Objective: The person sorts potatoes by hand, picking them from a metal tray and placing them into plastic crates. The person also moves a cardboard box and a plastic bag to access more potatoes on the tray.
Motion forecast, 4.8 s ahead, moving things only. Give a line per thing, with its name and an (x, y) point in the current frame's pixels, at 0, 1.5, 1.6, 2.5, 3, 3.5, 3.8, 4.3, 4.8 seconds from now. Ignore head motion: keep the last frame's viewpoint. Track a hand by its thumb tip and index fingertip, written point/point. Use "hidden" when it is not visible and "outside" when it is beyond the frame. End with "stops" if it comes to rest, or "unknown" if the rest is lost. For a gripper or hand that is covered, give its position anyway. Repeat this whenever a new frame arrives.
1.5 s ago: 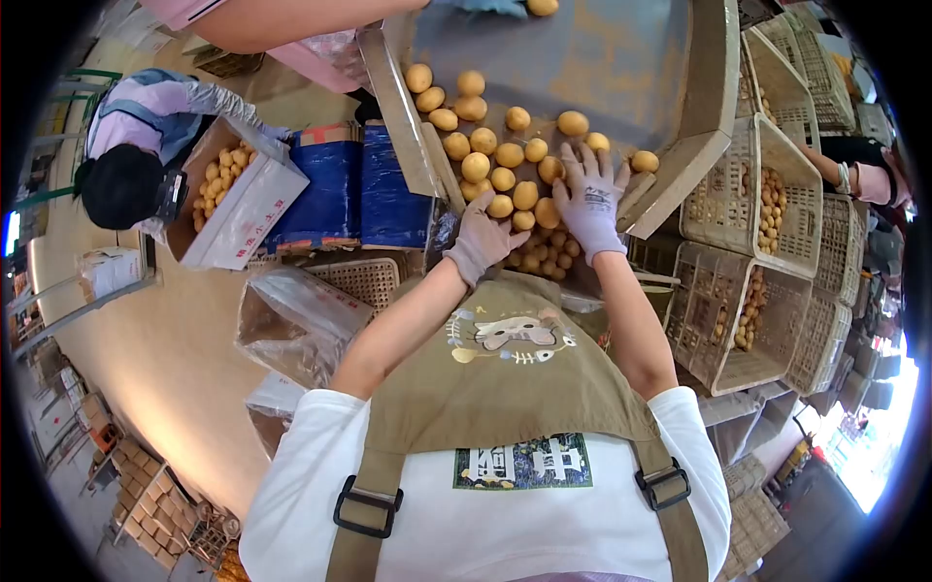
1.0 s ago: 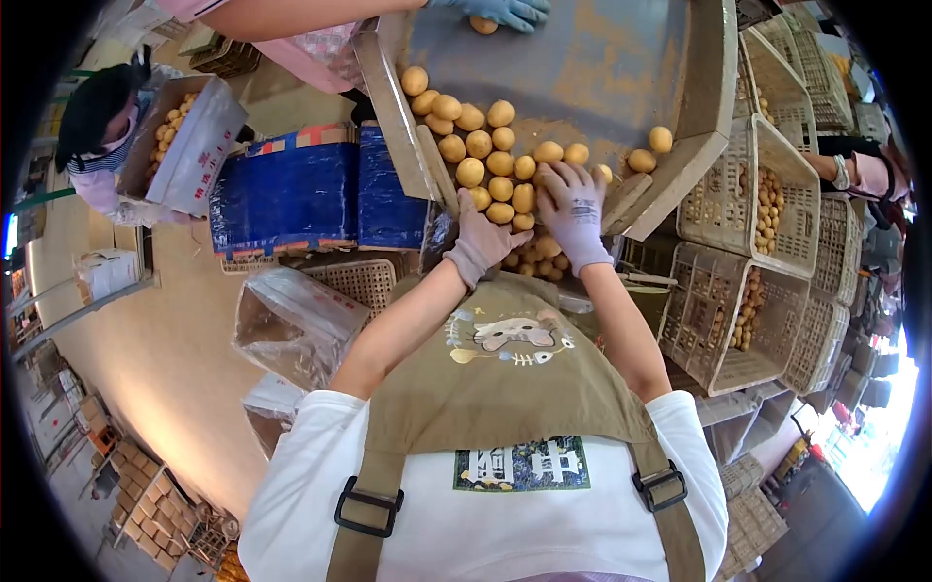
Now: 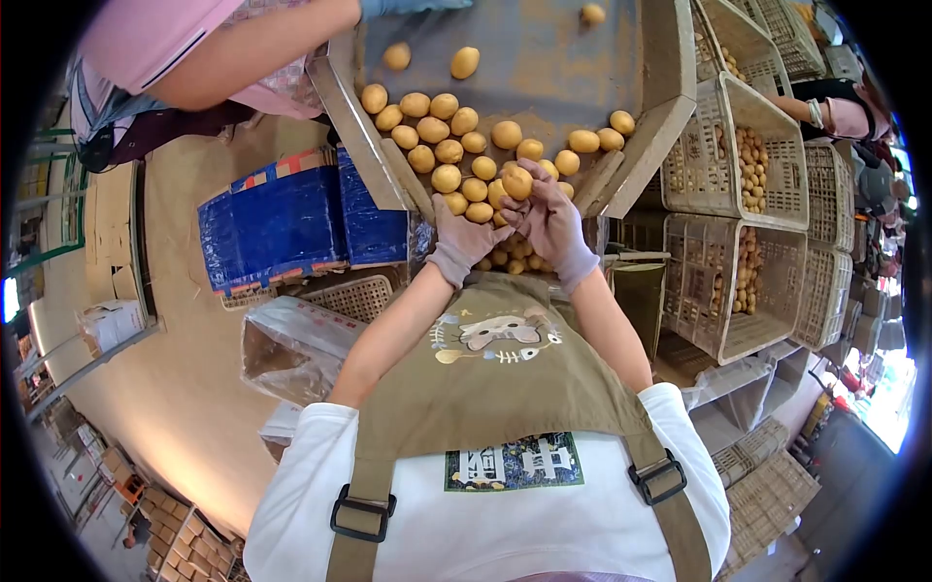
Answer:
left hand: (445, 184)/(494, 175) (434, 189)/(479, 183) (436, 189)/(486, 186) (446, 191)/(494, 183) (443, 192)/(492, 185) (445, 191)/(492, 187) (442, 196)/(476, 196) (485, 222)/(490, 212) (444, 189)/(488, 183)
right hand: (539, 179)/(519, 165) (516, 207)/(509, 171) (517, 210)/(509, 179) (531, 221)/(525, 182) (530, 221)/(526, 182) (531, 223)/(532, 184) (530, 224)/(531, 184) (530, 196)/(537, 164) (545, 180)/(536, 164)

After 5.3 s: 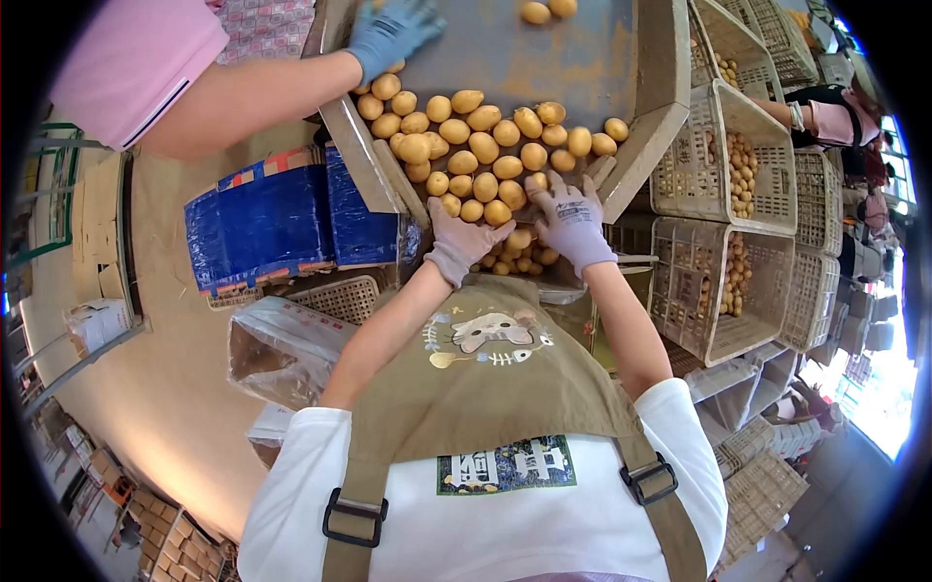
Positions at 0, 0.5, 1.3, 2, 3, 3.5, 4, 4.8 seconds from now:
left hand: (459, 188)/(488, 173) (441, 190)/(489, 179) (517, 223)/(505, 184) (448, 195)/(475, 192) (440, 191)/(475, 178) (444, 193)/(474, 182) (442, 207)/(475, 192) (451, 194)/(475, 193)
right hand: (539, 209)/(536, 182) (538, 147)/(548, 126) (520, 224)/(517, 205) (524, 195)/(505, 161) (521, 222)/(523, 189) (520, 219)/(523, 188) (508, 211)/(500, 167) (476, 164)/(466, 134)

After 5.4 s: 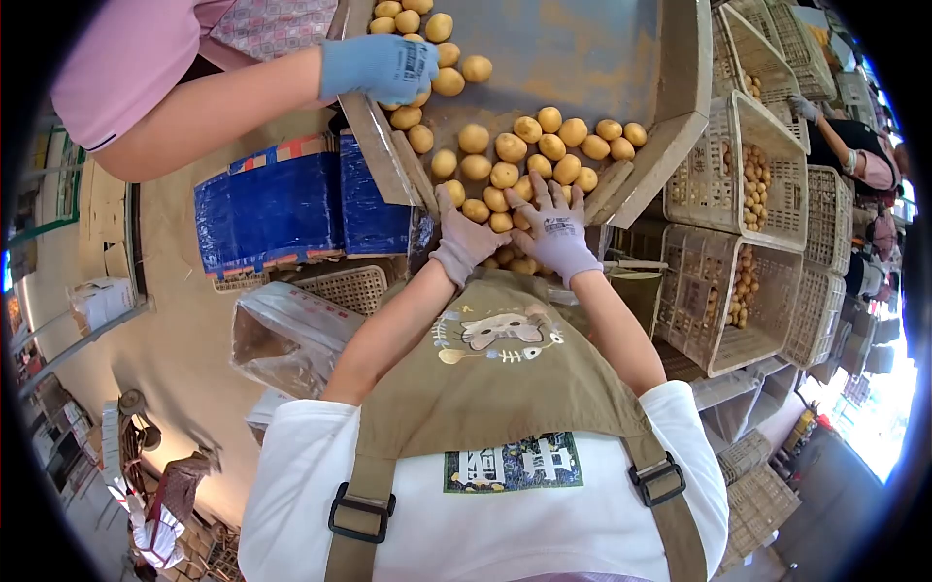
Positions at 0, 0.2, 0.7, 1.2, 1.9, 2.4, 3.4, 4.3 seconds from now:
large oval yellow potato: hidden hidden (526, 99) (526, 99) (526, 99) (584, 115) hidden hidden
left hand: (440, 183)/(497, 182) (439, 182)/(497, 178) (440, 184)/(495, 182) (448, 185)/(489, 182) (439, 184)/(491, 184) (446, 181)/(496, 177) (447, 178)/(501, 177) (438, 184)/(476, 177)
right hand: (516, 233)/(509, 192) (515, 233)/(509, 192) (515, 234)/(509, 193) (516, 221)/(512, 187) (511, 156)/(507, 128) (598, 127)/(594, 85) (809, 119)/(857, 114) (542, 187)/(534, 148)

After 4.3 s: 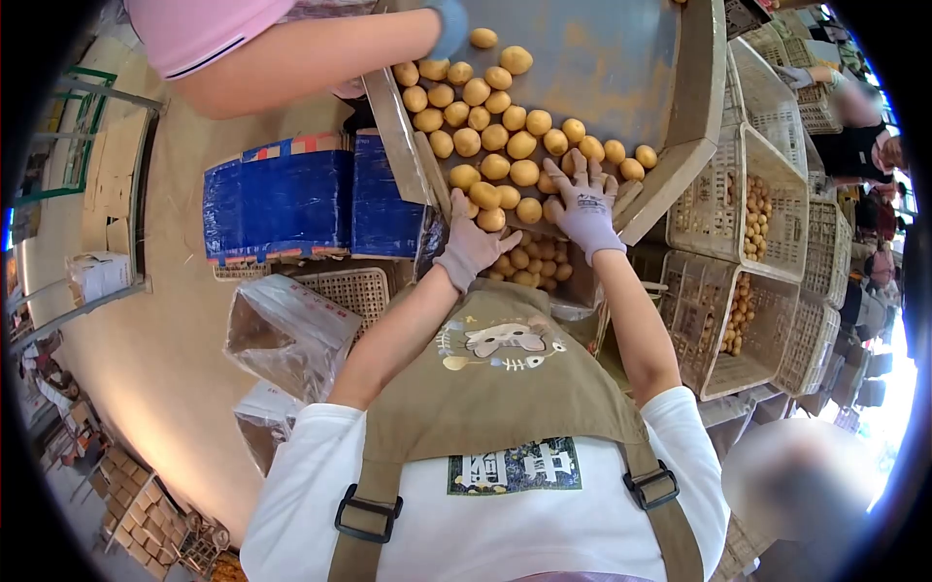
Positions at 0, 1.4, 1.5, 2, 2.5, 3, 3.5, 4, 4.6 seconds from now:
left hand: (455, 189)/(491, 187) (455, 188)/(502, 191) (456, 186)/(506, 190) (454, 187)/(512, 197) (456, 189)/(508, 195) (470, 194)/(502, 190) (456, 191)/(493, 190) (460, 194)/(499, 203) (461, 193)/(513, 198)
right hand: (555, 201)/(550, 163) (532, 219)/(533, 178) (554, 176)/(570, 145) (490, 200)/(474, 175) (531, 251)/(536, 207) (538, 228)/(540, 193) (541, 215)/(538, 182) (537, 182)/(535, 158) (715, 193)/(730, 175)

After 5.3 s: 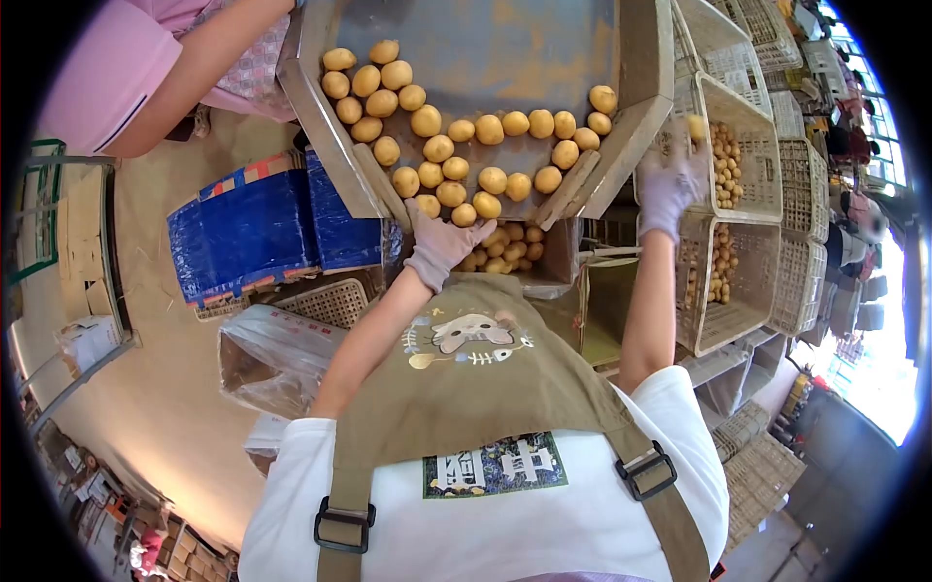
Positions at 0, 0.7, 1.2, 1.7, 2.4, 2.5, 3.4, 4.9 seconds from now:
right hand: (651, 153)/(662, 136) (480, 154)/(463, 124) (499, 199)/(488, 164) (495, 233)/(483, 192) (494, 228)/(483, 187) (494, 227)/(483, 186) (470, 167)/(466, 141) (504, 231)/(493, 193)

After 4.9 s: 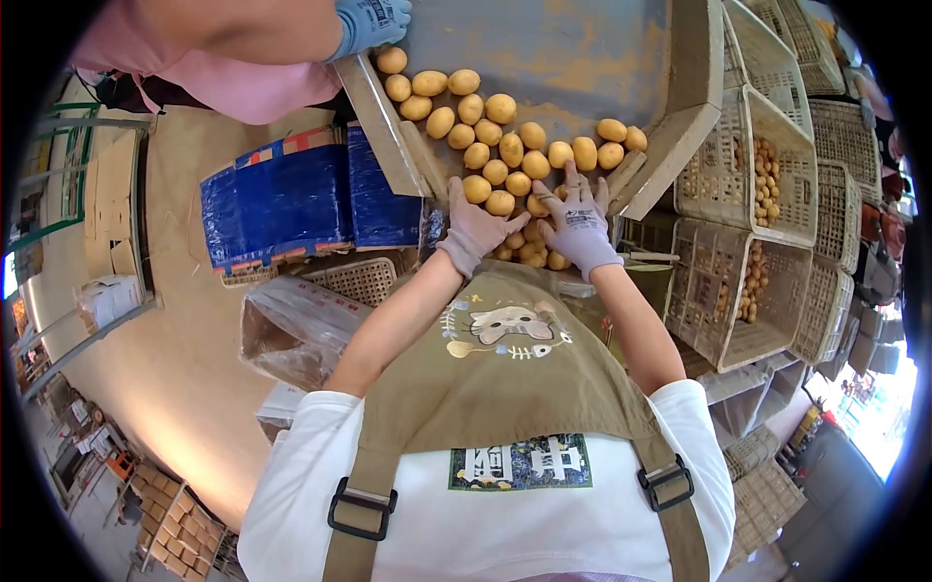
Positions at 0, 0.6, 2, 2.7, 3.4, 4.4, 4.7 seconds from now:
round golden potato: hidden hidden hidden (543, 104) (543, 104) (515, 71) (537, 148)
left hand: (461, 176)/(501, 167) (471, 188)/(492, 182) (527, 224)/(509, 182) (528, 217)/(513, 179) (464, 178)/(497, 177) (451, 170)/(494, 163) (456, 170)/(502, 161)
right hand: (546, 223)/(539, 183) (452, 154)/(428, 134) (537, 230)/(530, 192) (537, 230)/(529, 193) (498, 185)/(483, 159) (517, 79)/(514, 46) (525, 167)/(536, 119)

